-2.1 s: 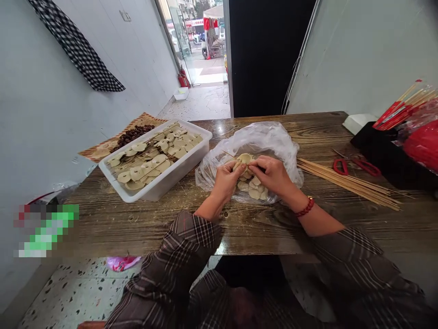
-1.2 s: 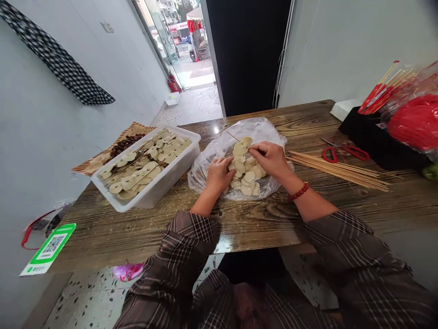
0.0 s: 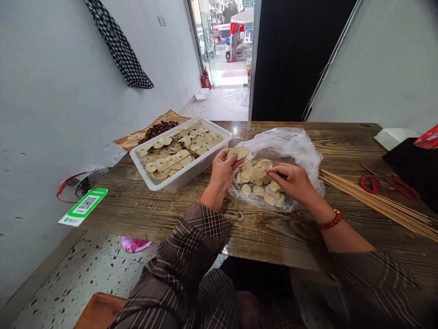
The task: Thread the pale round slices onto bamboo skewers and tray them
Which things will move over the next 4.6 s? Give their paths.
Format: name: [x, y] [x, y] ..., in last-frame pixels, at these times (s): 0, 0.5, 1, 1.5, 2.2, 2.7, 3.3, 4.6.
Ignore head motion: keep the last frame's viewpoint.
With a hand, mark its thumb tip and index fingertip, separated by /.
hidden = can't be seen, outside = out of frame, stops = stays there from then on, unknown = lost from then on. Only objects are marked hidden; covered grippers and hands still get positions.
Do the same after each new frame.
pale round slice: [239, 153] [242, 155] [243, 153] [244, 155] [243, 156] [245, 157] [254, 158] [245, 155]
left hand: [239, 153]/[234, 152] [242, 156]/[237, 155] [243, 156]/[237, 155] [245, 158]/[238, 156] [240, 156]/[236, 157] [245, 156]/[239, 157] [254, 160]/[248, 160] [250, 156]/[248, 157]

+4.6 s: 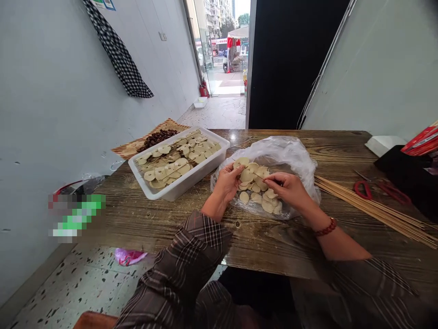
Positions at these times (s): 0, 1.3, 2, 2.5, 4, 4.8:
bamboo skewer with pale slices: [257, 174] [269, 160] [259, 166] [264, 170] [259, 177] [260, 177]
pale round slice: [243, 164] [262, 156] [250, 162] [261, 168] hidden hidden
pale round slice: hidden [244, 174] [260, 175] [263, 181] [243, 158] [244, 161]
left hand: [248, 165]/[245, 165] [246, 179]/[245, 179] [266, 177]/[265, 172] [260, 184]/[268, 182] [243, 163]/[238, 161] [248, 164]/[244, 165]
right hand: [265, 181]/[262, 184] [279, 169]/[274, 169] [266, 176]/[265, 176] [267, 173]/[264, 180] [269, 184]/[265, 187] [270, 183]/[266, 188]

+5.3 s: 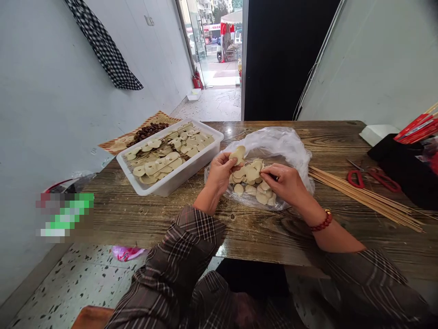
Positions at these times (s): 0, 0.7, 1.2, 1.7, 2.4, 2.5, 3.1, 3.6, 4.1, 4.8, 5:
bamboo skewer with pale slices: [253, 168] [251, 169] [252, 170] [253, 169] [250, 169] [250, 169] [251, 167] [257, 162] [266, 153] [257, 159] [253, 166]
pale round slice: [237, 154] [237, 155] [241, 156] [246, 159] [235, 153] [235, 153] [240, 155] [249, 153] [259, 145] [252, 152] [246, 160]
left hand: [241, 159]/[235, 158] [239, 157]/[234, 158] [242, 158]/[237, 158] [247, 162]/[242, 156] [240, 154]/[238, 154] [240, 154]/[238, 155] [246, 157]/[243, 159] [246, 158]/[245, 158] [253, 173]/[257, 167] [230, 155]/[227, 154] [229, 153]/[224, 153]
right hand: [263, 174]/[258, 178] [261, 176]/[257, 178] [261, 176]/[257, 179] [260, 175]/[257, 178] [258, 176]/[255, 179] [259, 176]/[256, 179] [259, 173]/[257, 177] [265, 169]/[262, 172] [274, 162]/[270, 164] [268, 169]/[265, 170] [264, 174]/[261, 176]

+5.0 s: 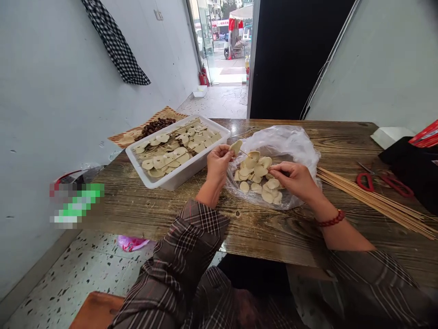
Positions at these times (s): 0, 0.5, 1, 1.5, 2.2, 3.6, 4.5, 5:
bamboo skewer with pale slices: [259, 164] [259, 164] [272, 151] [272, 152] [274, 150] [270, 152] [272, 150] [277, 147]
pale round slice: [253, 157] [254, 157] [268, 141] [268, 142] [270, 140] [267, 143] [268, 141] [273, 136]
pale round slice: [235, 147] [235, 148] [259, 166] [260, 167] [262, 167] [262, 169] [264, 169] [267, 166]
left hand: [236, 150]/[231, 150] [237, 151]/[231, 148] [260, 166]/[260, 160] [260, 168]/[261, 162] [261, 168]/[261, 164] [256, 172]/[259, 168] [266, 170]/[262, 168] [269, 176]/[266, 175]
right hand: [271, 172]/[267, 174] [272, 171]/[269, 173] [277, 161]/[275, 164] [277, 161]/[275, 164] [277, 160]/[276, 163] [275, 162]/[273, 166] [277, 161]/[274, 164] [281, 159]/[277, 162]

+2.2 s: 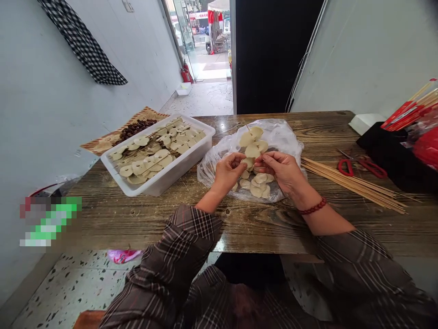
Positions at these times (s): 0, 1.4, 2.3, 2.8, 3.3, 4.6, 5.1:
left hand: [247, 165]/[247, 160] [243, 169]/[245, 165] [251, 167]/[248, 164] [254, 172]/[252, 171] [246, 165]/[242, 165] [229, 160]/[230, 158] [238, 173]/[235, 169]

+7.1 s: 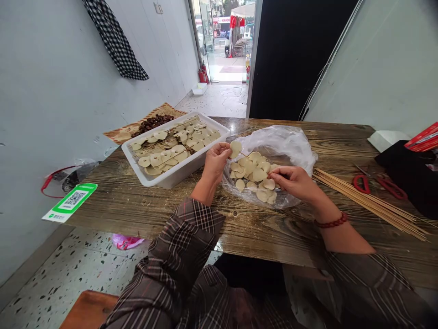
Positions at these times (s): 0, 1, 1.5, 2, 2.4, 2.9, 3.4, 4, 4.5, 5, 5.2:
pale round slice: [235, 148] [237, 150] [236, 149] [239, 150] [243, 154] [239, 153] [239, 155] [242, 154] [246, 154] stops
left hand: [232, 151]/[230, 149] [236, 151]/[235, 151] [234, 150]/[231, 149] [238, 152]/[236, 151] [243, 155]/[240, 155] [237, 151]/[233, 151] [240, 153]/[236, 153] [240, 155]/[236, 153] [244, 152]/[241, 153] [246, 156]/[240, 153] [245, 156]/[243, 153]

